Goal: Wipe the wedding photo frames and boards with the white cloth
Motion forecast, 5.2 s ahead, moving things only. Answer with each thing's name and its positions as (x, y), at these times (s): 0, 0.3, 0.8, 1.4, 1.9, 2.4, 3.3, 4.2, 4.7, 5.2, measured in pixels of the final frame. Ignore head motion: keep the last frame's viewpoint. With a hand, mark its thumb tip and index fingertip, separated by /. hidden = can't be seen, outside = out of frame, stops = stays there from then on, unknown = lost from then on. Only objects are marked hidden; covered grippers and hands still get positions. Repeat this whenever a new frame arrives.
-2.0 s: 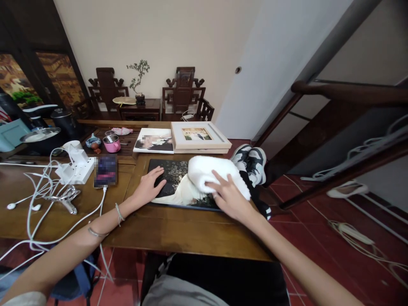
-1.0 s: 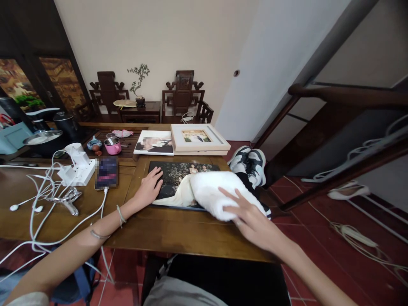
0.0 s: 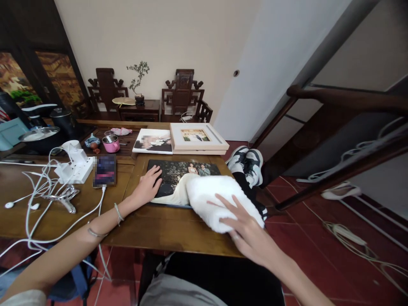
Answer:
fluffy white cloth: (220, 201) (209, 180) (209, 184) (196, 159) (199, 197) (189, 167) (183, 165) (172, 182) (217, 179) (166, 158)
left hand: (161, 179)/(164, 172) (161, 180)/(163, 172) (160, 178)/(163, 169) (161, 179)/(162, 170) (160, 179)/(163, 171) (160, 179)/(162, 170) (158, 178)/(162, 170) (150, 165)/(155, 160) (161, 179)/(164, 172) (161, 179)/(166, 173)
right hand: (229, 227)/(216, 226) (218, 199)/(202, 195) (214, 207)/(199, 202) (196, 172)/(186, 168) (205, 220)/(187, 215) (188, 183)/(178, 177) (178, 180)/(170, 174) (172, 208)/(156, 204) (218, 195)/(204, 190) (164, 164)/(155, 162)

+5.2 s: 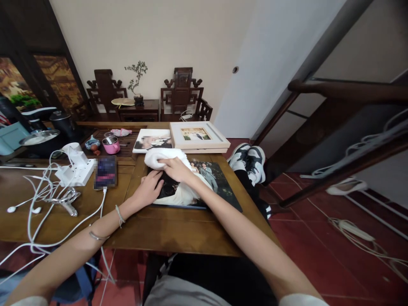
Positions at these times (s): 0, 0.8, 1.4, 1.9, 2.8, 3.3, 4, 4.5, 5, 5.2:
fluffy white cloth: (167, 158) (212, 186) (219, 189) (209, 167) (207, 166) (212, 196) (198, 169) (197, 173) (200, 193) (202, 196)
right hand: (165, 165)/(157, 163) (225, 206)/(210, 205) (229, 211)/(215, 209) (216, 177)/(204, 176) (209, 179)/(198, 176) (221, 223)/(203, 218) (199, 183)/(187, 180) (197, 187)/(185, 184) (205, 217)/(189, 212) (214, 220)/(196, 218)

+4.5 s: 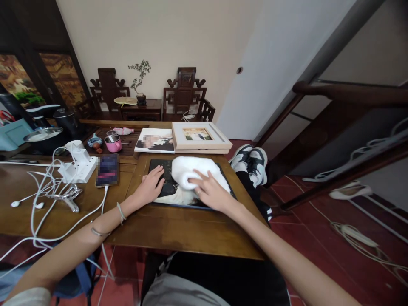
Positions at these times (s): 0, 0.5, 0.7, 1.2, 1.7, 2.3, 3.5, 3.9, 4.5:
fluffy white cloth: (198, 173) (200, 192) (202, 196) (192, 170) (212, 178) (198, 203) (215, 171) (215, 181) (216, 198)
right hand: (197, 187)/(185, 183) (205, 216)/(189, 211) (213, 219)/(196, 217) (188, 185)/(179, 180) (217, 193)/(204, 191) (212, 232)/(194, 231) (211, 184)/(200, 180) unknown

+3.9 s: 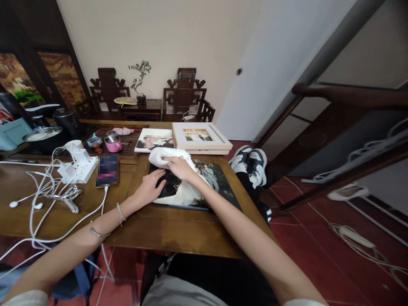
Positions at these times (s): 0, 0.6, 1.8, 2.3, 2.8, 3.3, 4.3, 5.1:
fluffy white cloth: (216, 182) (217, 199) (216, 179) (221, 193) (212, 163) (206, 207) (222, 192) (195, 198)

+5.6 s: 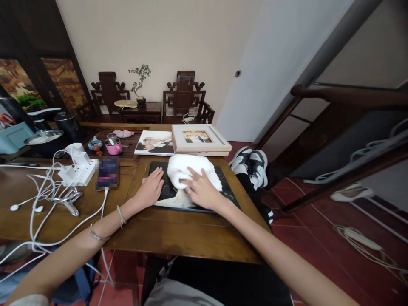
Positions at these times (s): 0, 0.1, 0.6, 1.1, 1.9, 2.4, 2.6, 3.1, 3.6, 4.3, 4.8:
fluffy white cloth: (192, 171) (192, 186) (210, 167) (195, 206) (195, 193) (198, 172) (175, 185) (220, 180) (166, 162) (216, 200) (215, 167)
left hand: (163, 181)/(165, 172) (162, 181)/(165, 172) (162, 181)/(166, 172) (162, 182)/(165, 173) (162, 182)/(166, 172) (160, 177)/(164, 169) (152, 167)/(157, 162) (165, 184)/(167, 173) stops
right hand: (188, 188)/(177, 183) (194, 209)/(179, 205) (205, 180)/(197, 177) (200, 234)/(182, 231) (198, 213)/(184, 209) (189, 187)/(182, 182) (175, 209)/(161, 208) (220, 192)/(208, 190) (161, 165)/(160, 163) (228, 219)/(216, 217) (219, 178)/(208, 176)

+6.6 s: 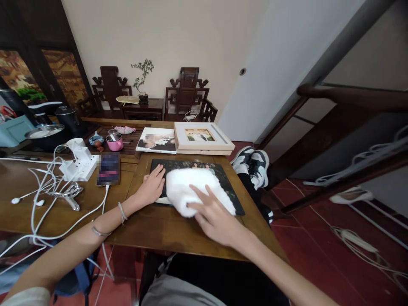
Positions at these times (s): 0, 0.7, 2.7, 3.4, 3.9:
fluffy white cloth: (196, 190) (181, 169) (251, 176) (223, 189) (220, 187)
left hand: (164, 179)/(167, 170) (150, 161)/(153, 154) (157, 164)/(156, 170) (165, 179)/(160, 176) (163, 179)/(149, 176)
right hand: (199, 212)/(186, 208) (175, 185)/(166, 180) (259, 202)/(255, 206) (234, 213)/(214, 212) (230, 210)/(208, 205)

